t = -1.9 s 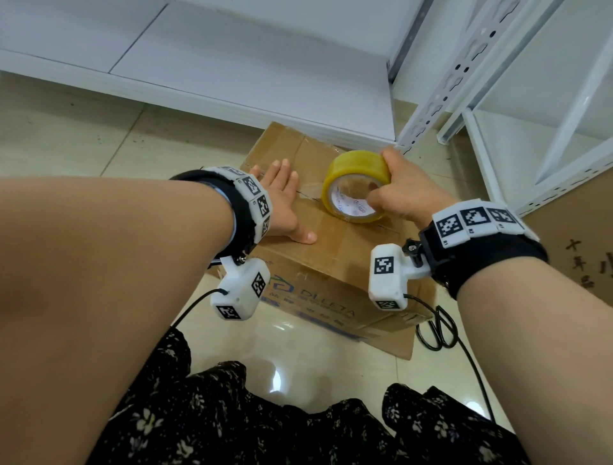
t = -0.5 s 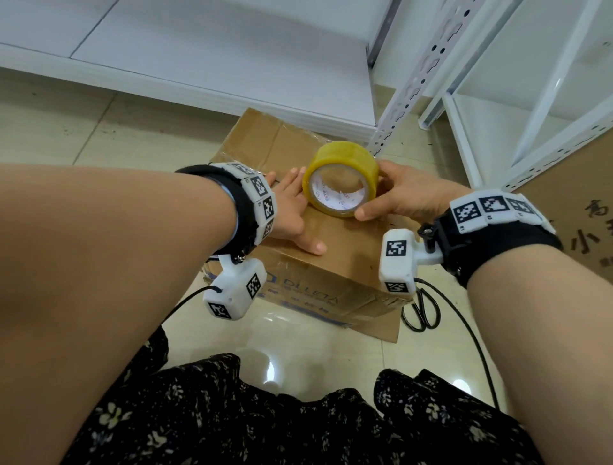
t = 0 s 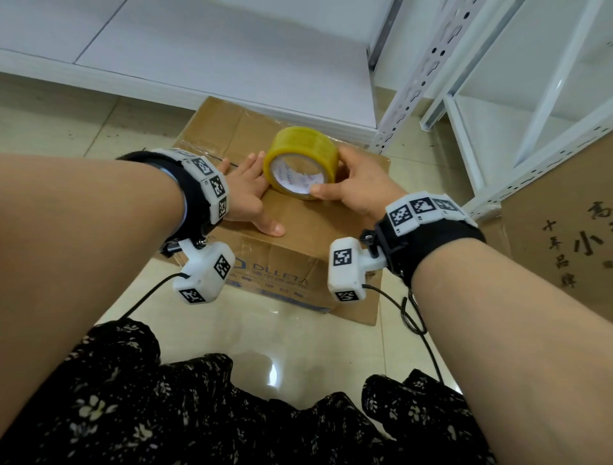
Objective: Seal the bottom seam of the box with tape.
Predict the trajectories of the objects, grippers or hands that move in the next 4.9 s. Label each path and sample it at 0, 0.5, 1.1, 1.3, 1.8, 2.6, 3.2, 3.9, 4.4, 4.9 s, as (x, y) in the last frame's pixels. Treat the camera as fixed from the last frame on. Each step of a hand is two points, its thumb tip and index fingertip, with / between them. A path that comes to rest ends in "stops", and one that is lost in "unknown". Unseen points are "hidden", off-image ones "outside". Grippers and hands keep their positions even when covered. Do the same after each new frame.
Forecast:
brown cardboard box: (278, 216) (281, 217) (279, 209) (279, 208) (260, 199) (255, 195) (257, 195) (251, 192) (251, 189) (253, 185)
yellowish roll of packing tape: (301, 163) (340, 174) (343, 173) (356, 176) (326, 169) (343, 175) (362, 178) (383, 183) (381, 182) (400, 204)
left hand: (286, 230)/(276, 167) (290, 229)/(273, 161) (322, 223)/(292, 165) (324, 222)/(295, 164) (321, 225)/(292, 158) (333, 233)/(308, 168) (345, 231)/(329, 167) (345, 239)/(325, 167) (360, 240)/(340, 165) (358, 237)/(338, 169)
right hand: (306, 192)/(315, 159) (353, 194)/(352, 169) (357, 186)/(360, 170) (369, 189)/(371, 173) (328, 190)/(335, 163) (341, 190)/(353, 168) (366, 206)/(372, 174) (393, 206)/(393, 185) (392, 206)/(392, 179) (414, 217)/(413, 201)

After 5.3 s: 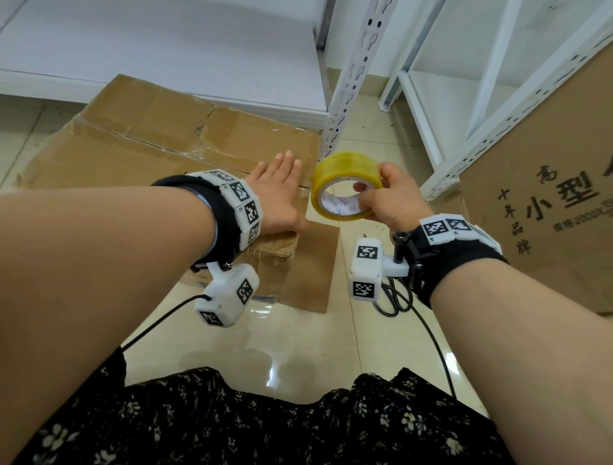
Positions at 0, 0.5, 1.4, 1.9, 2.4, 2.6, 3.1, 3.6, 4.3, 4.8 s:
brown cardboard box: (187, 180) (183, 181) (178, 178) (195, 194) (198, 201) (200, 201) (208, 168) (238, 171) (224, 181) (231, 189)
yellowish roll of packing tape: (347, 186) (339, 228) (317, 228) (306, 225) (315, 210) (324, 191) outside outside hidden outside
left hand: (308, 222)/(298, 159) (313, 236)/(296, 165) (302, 229)/(308, 209) (128, 146)/(62, 123) (117, 152)/(70, 152) (111, 149)/(72, 153) (129, 180)/(126, 205) (170, 183)/(151, 200) (196, 124)/(202, 48) (182, 154)/(173, 79)
right hand: (362, 204)/(359, 182) (349, 244)/(350, 230) (326, 241)/(338, 224) (323, 236)/(342, 228) (353, 214)/(358, 217) (361, 195)/(365, 195) (379, 54)/(376, 44) (305, 35)/(312, 30) (221, 83)/(250, 29) (274, 82)/(264, 34)

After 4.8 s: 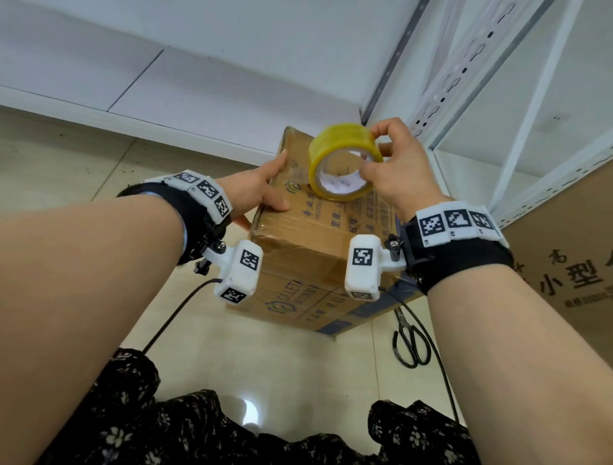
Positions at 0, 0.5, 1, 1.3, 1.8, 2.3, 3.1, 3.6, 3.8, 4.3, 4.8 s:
brown cardboard box: (316, 238) (321, 245) (329, 248) (334, 249) (337, 249) (333, 247) (335, 249) (331, 242) (321, 234) (316, 226) (315, 221)
yellowish roll of packing tape: (345, 162) (336, 172) (358, 182) (357, 182) (371, 184) (376, 187) (380, 192) (335, 159) stops
left hand: (288, 208)/(287, 154) (325, 227)/(301, 164) (329, 235)/(298, 172) (337, 235)/(320, 179) (349, 237)/(335, 185) (365, 243)/(332, 185) (365, 244)/(346, 194) (357, 233)/(338, 187) (336, 219)/(313, 176) (331, 202)/(310, 206) (429, 230)/(392, 249)
right hand: (364, 169)/(365, 139) (337, 190)/(354, 166) (372, 189)/(375, 171) (360, 195)/(368, 178) (380, 197)/(388, 176) (399, 194)/(394, 185) (392, 204)/(395, 190) (412, 217)/(419, 206) (388, 216)/(387, 198) (394, 201)/(390, 190) (458, 237)/(448, 243)

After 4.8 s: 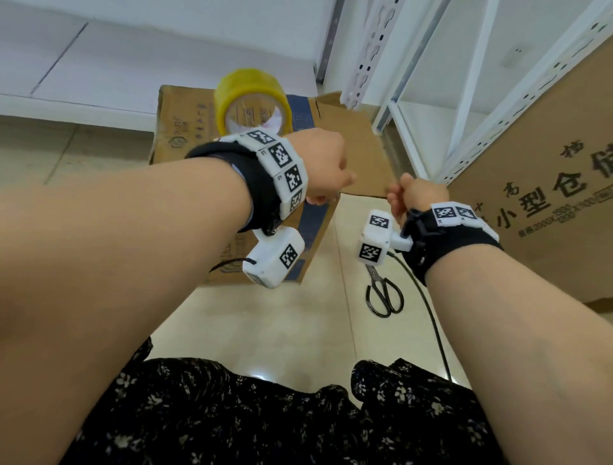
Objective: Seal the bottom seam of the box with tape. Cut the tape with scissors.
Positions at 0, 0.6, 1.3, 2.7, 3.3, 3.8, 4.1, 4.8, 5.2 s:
brown cardboard box: (254, 182) (264, 180) (264, 180) (264, 180) (252, 178) (254, 170) (254, 165) stops
black-handled metal scissors: (379, 285) (379, 285) (375, 282) (370, 143) (322, 159) (336, 167) (332, 173) (300, 167) (300, 168)
left hand: (356, 172)/(323, 196) (383, 260)/(365, 262) (349, 267)/(336, 268) (235, 92)/(229, 86) (227, 158)/(211, 131) (250, 112)/(219, 101) (252, 92)/(222, 96) (261, 88)/(227, 95) (252, 88)/(225, 91)
right hand: (402, 180)/(392, 187) (403, 287)/(409, 296) (371, 312)/(383, 306) (345, 178)/(356, 174) (298, 159)/(322, 194) (311, 185)/(343, 183) (315, 209)/(347, 184) (285, 186)/(326, 176) (290, 190)/(329, 181)

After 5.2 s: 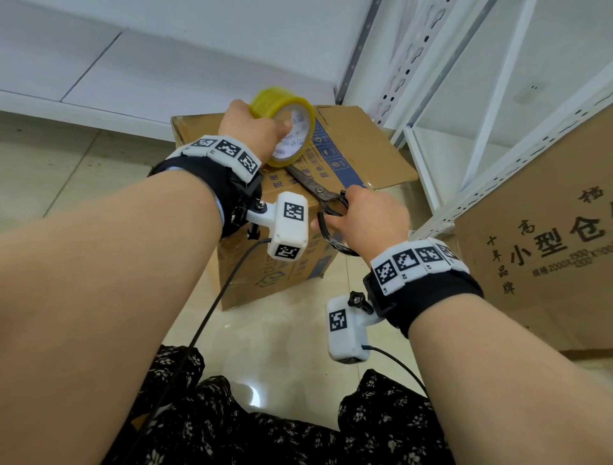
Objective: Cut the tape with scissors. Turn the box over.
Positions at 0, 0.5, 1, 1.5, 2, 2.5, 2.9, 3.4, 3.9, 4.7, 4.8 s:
yellowish roll of packing tape: (283, 127) (269, 119) (263, 116) (262, 115) (258, 114) (256, 112) (248, 107) (278, 116) (311, 126) (324, 134) (327, 135)
black-handled metal scissors: (326, 197) (328, 190) (324, 185) (323, 185) (330, 185) (319, 177) (329, 177) (328, 172) (346, 178) stops
left hand: (286, 117)/(259, 117) (274, 101)/(251, 120) (264, 102)/(255, 121) (262, 100)/(248, 119) (254, 98)/(248, 119) (252, 98)/(246, 120) (240, 95)/(239, 118) (270, 105)/(270, 124) (294, 116)/(314, 135) (316, 114)/(312, 149) (321, 112)/(310, 147)
right hand: (313, 217)/(352, 211) (315, 208)/(354, 201) (307, 203)/(351, 196) (311, 208)/(350, 201) (309, 206)/(348, 187) (299, 196)/(340, 183) (313, 197)/(355, 200) (341, 176)/(342, 156) (325, 139)/(331, 121) (343, 141)/(353, 120) (347, 141)/(355, 117)

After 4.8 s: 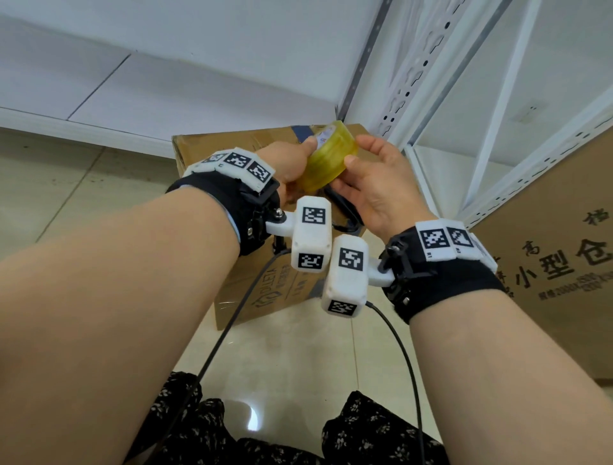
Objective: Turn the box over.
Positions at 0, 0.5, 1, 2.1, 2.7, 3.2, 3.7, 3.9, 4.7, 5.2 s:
yellowish roll of packing tape: (327, 156) (336, 163) (334, 166) (343, 166) (345, 170) (334, 161) (332, 165) (330, 153) (319, 169) (323, 175)
left hand: (321, 134)/(310, 167) (330, 162)/(328, 120) (330, 156)/(333, 138) (348, 168)/(343, 130) (357, 184)/(359, 124) (349, 175)/(343, 124) (344, 184)/(352, 126) (337, 169)/(345, 112) (328, 189)/(339, 135) (322, 193)/(347, 147)
right hand: (347, 163)/(354, 139) (352, 154)/(356, 136) (350, 155)/(359, 137) (352, 152)/(355, 151) (372, 159)/(368, 148) (351, 144)/(346, 122) (359, 150)/(356, 148) (359, 151)/(350, 147) (335, 148)/(331, 145) (346, 140)/(340, 142)

